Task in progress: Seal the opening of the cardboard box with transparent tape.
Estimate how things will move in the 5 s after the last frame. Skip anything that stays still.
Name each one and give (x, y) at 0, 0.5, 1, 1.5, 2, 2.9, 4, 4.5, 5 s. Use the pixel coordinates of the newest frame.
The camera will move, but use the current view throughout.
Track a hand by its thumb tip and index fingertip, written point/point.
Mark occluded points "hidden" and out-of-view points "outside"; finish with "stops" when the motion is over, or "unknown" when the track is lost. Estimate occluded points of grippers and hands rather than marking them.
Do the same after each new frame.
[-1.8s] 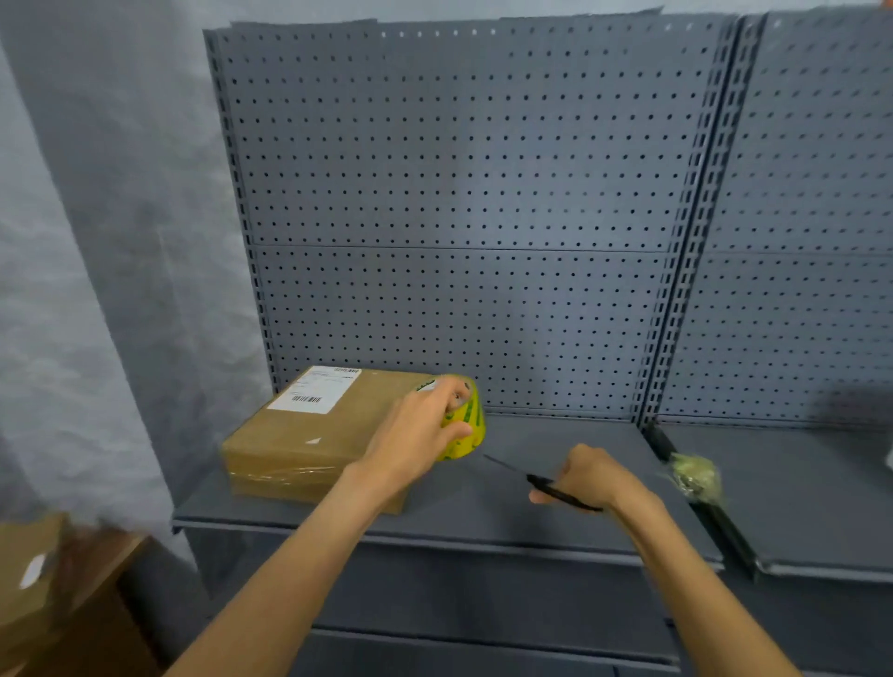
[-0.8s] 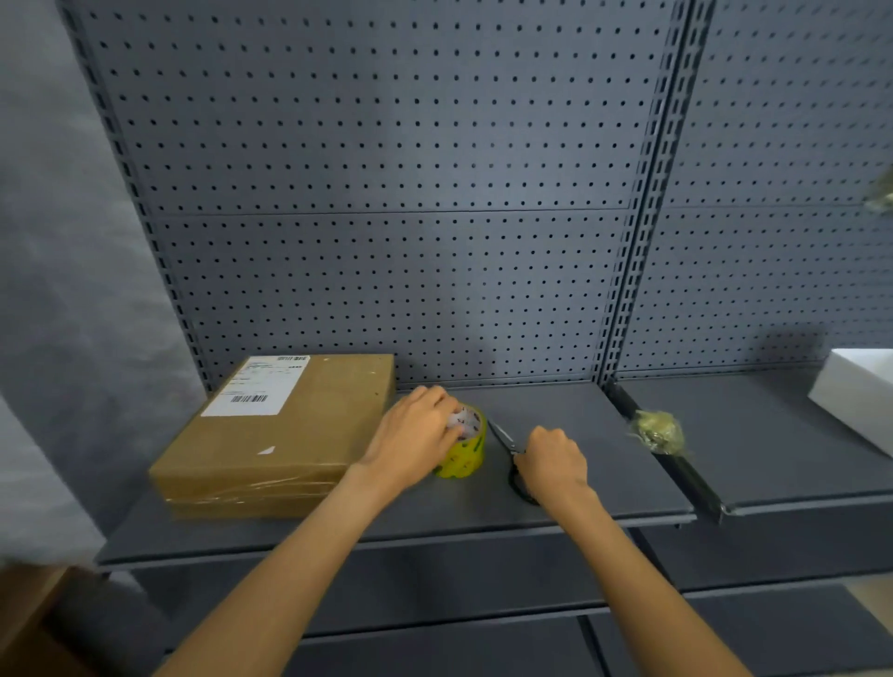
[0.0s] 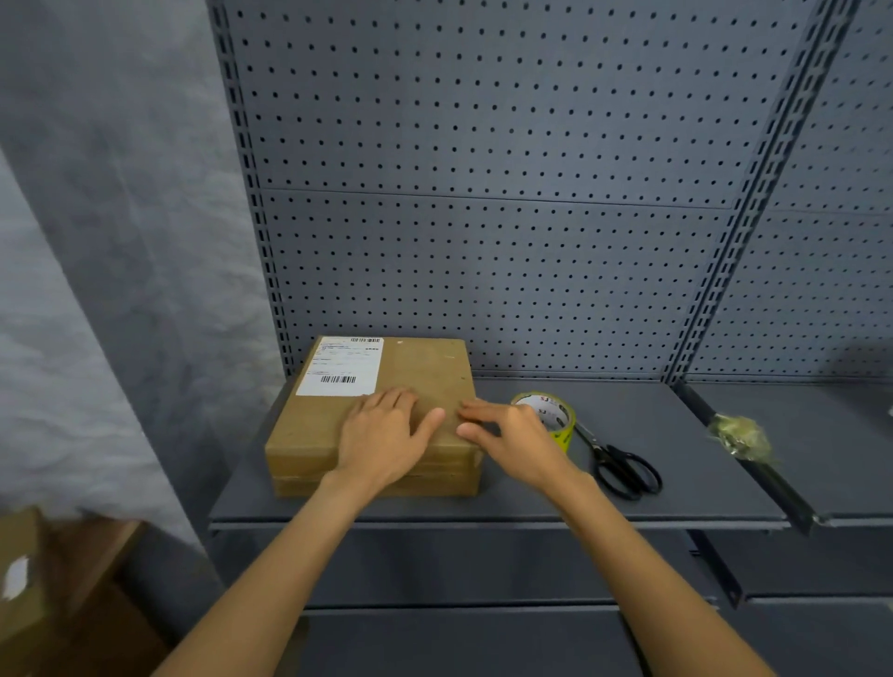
yellow roll of clear tape: (544, 423) (544, 423) (544, 423) (544, 423) (544, 423) (544, 423) (585, 400) (543, 381) (421, 390)
left hand: (440, 407)/(417, 388) (460, 454)/(416, 388) (453, 471)/(418, 388) (452, 471)/(416, 387) (455, 472)/(418, 390) (455, 455)/(431, 392) (584, 429)/(587, 416) (543, 412)/(541, 391) (420, 393)/(400, 408)
right hand: (457, 426)/(458, 403) (456, 457)/(458, 404) (452, 481)/(457, 409) (463, 477)/(457, 409) (459, 471)/(457, 409) (502, 433)/(502, 401) (607, 426)/(619, 359) (582, 372)/(589, 366) (435, 320)/(434, 329)

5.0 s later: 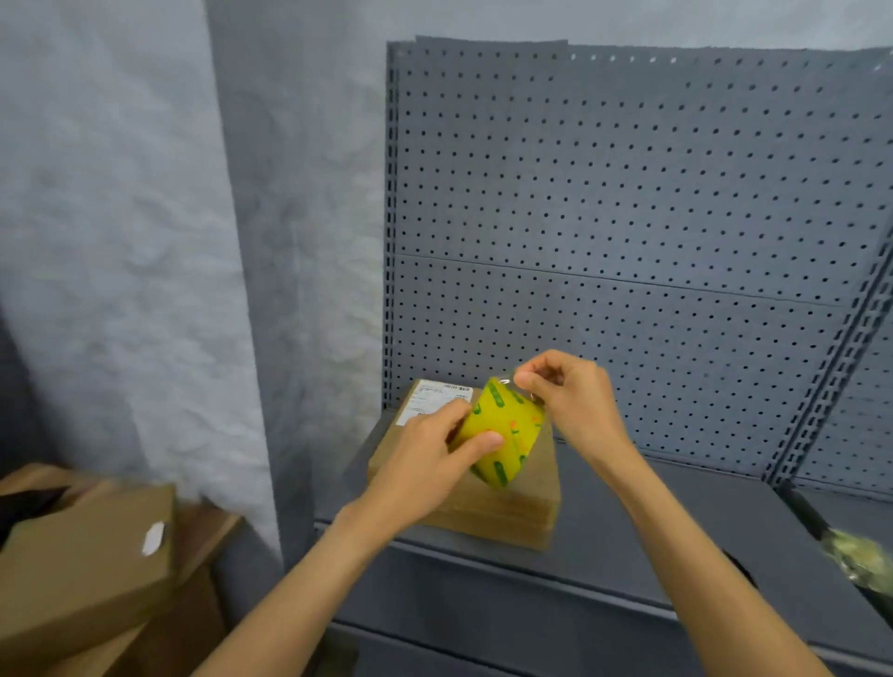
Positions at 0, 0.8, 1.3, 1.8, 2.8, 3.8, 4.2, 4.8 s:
cardboard box with shipping label: (467, 472) (467, 472) (467, 472) (467, 472) (442, 446) (443, 460) (477, 462) (509, 471)
yellow roll of clear tape: (500, 431) (352, 536) (347, 542) (351, 543) (342, 541) (347, 594) (408, 610) (450, 615)
black-handled scissors: (739, 568) (739, 568) (739, 568) (739, 568) (739, 568) (739, 568) (739, 568) (661, 528)
left hand: (500, 433)/(480, 444) (365, 473)/(330, 521) (352, 482)/(351, 514) (354, 487)/(350, 520) (358, 514)/(377, 536) (370, 532)/(379, 578) (427, 555)/(433, 589) (452, 556)/(464, 587)
right hand: (515, 373)/(515, 381) (383, 418)/(387, 425) (380, 438)/(385, 438) (380, 440)/(394, 434) (366, 458)/(363, 426) (370, 469)/(365, 436) (416, 476)/(420, 435) (656, 521)/(656, 541)

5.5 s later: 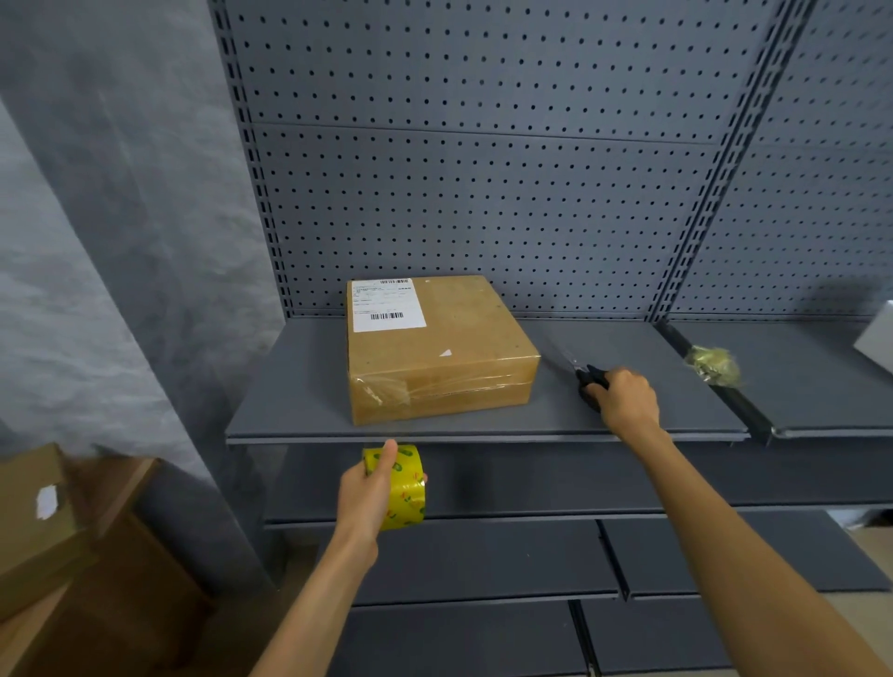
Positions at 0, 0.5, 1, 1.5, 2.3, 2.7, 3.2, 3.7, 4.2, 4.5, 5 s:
yellow roll of clear tape: (398, 486) (394, 490) (393, 488) (390, 491) (384, 495) (365, 500) (367, 513) (385, 499) (478, 418) (535, 375) (564, 339)
black-handled scissors: (592, 381) (503, 355) (501, 410) (465, 406) (459, 404) (457, 405) (457, 408) (473, 408) (554, 353) (618, 353) (650, 384)
left hand: (392, 439)/(406, 459) (397, 434)/(397, 458) (390, 440)/(370, 438) (390, 445)/(376, 450) (385, 447)/(371, 450) (376, 451)/(360, 453) (381, 468)/(364, 469) (409, 457)/(391, 453) (534, 399)/(522, 378) (606, 350)/(596, 334) (634, 343)/(635, 331)
right hand: (593, 386)/(610, 395) (488, 381)/(508, 372) (482, 429)/(515, 416) (452, 420)/(479, 415) (453, 423)/(473, 414) (454, 423)/(475, 415) (450, 426)/(477, 417) (469, 429)/(495, 416) (552, 375)/(582, 370) (614, 360)/(659, 363) (678, 389)/(697, 394)

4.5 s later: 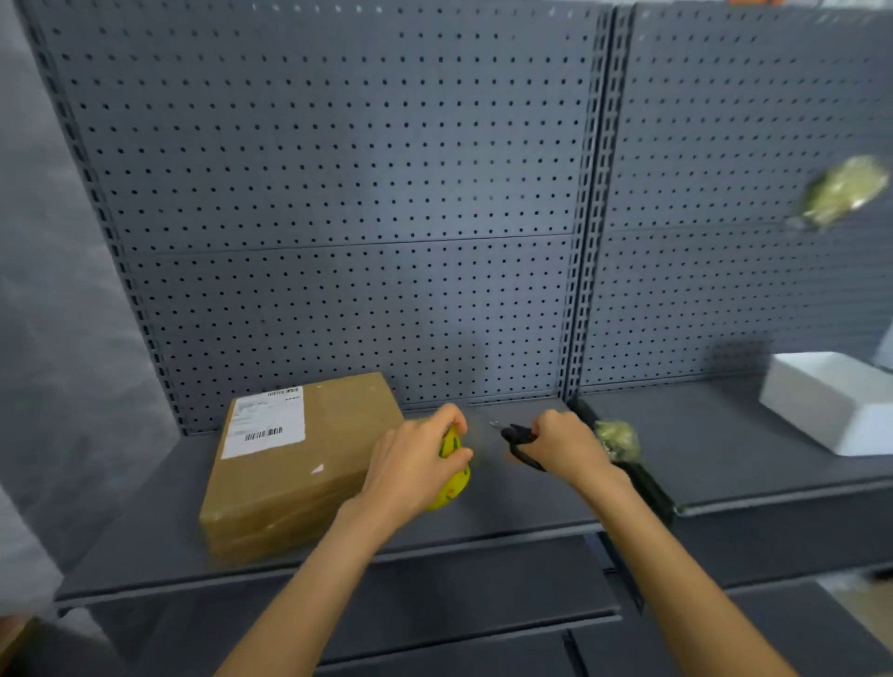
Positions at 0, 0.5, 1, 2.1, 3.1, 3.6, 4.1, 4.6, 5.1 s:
cardboard box with shipping label: (304, 461) (304, 461) (304, 461) (345, 450) (322, 452) stops
yellow roll of clear tape: (445, 468) (487, 422) (478, 439) (499, 444) stops
black-handled scissors: (519, 438) (566, 467) (559, 472) (577, 476) stops
left hand: (472, 445)/(461, 429) (526, 429)/(525, 416) (519, 452)/(518, 433) (274, 421)/(284, 407) (260, 490)/(250, 472) (263, 530)/(243, 478) (265, 553)/(245, 484) (251, 529)/(236, 465) (256, 542)/(220, 463)
right hand: (504, 449)/(545, 451) (584, 473)/(600, 478) (578, 477)/(585, 478) (411, 415)/(406, 406) (255, 506)/(276, 463) (300, 547)/(277, 464) (283, 512)/(268, 456) (264, 513)/(258, 453) (240, 508)/(241, 448)

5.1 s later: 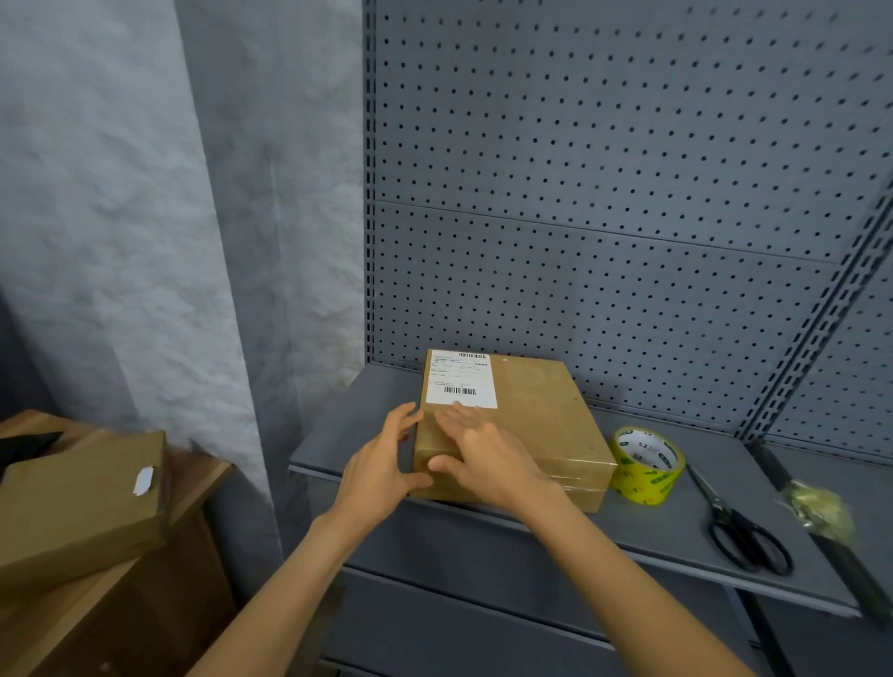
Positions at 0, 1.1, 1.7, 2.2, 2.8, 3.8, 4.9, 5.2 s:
left hand: (434, 481)/(416, 404) (432, 471)/(426, 407) (434, 467)/(430, 406) (430, 460)/(423, 400) (428, 452)/(432, 402) (420, 504)/(430, 454) (444, 463)/(444, 406) (468, 445)/(446, 407)
right hand: (431, 448)/(435, 396) (449, 484)/(425, 448) (453, 482)/(429, 453) (443, 449)/(444, 393) (461, 445)/(446, 413) (452, 459)/(448, 411) (492, 472)/(505, 413) (601, 434)/(609, 425)

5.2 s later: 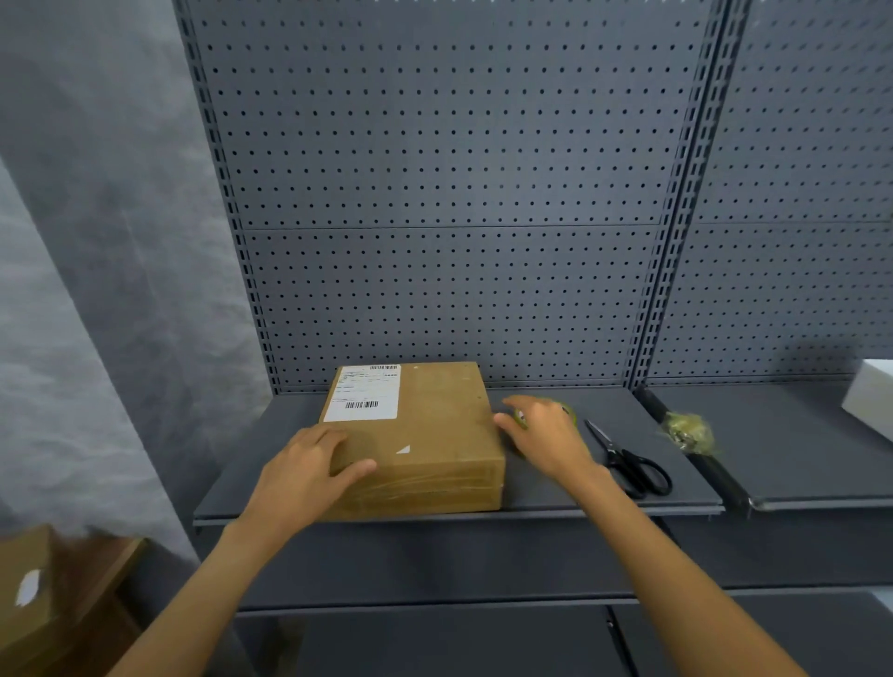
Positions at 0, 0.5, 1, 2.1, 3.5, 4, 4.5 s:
yellow roll of clear tape: (547, 416) (536, 423) (498, 330) (499, 319) (501, 330) (505, 342) (486, 329)
left hand: (371, 453)/(348, 422) (442, 409)/(431, 394) (483, 346)/(483, 341) (435, 289)/(469, 316) (508, 333)/(491, 306) (491, 332)/(481, 321) (463, 329)/(468, 329)
right hand: (495, 413)/(504, 403) (547, 423)/(534, 404) (510, 345)/(515, 333) (503, 347)/(514, 315) (503, 368)/(517, 327) (512, 375)/(519, 341) (472, 352)/(490, 308)

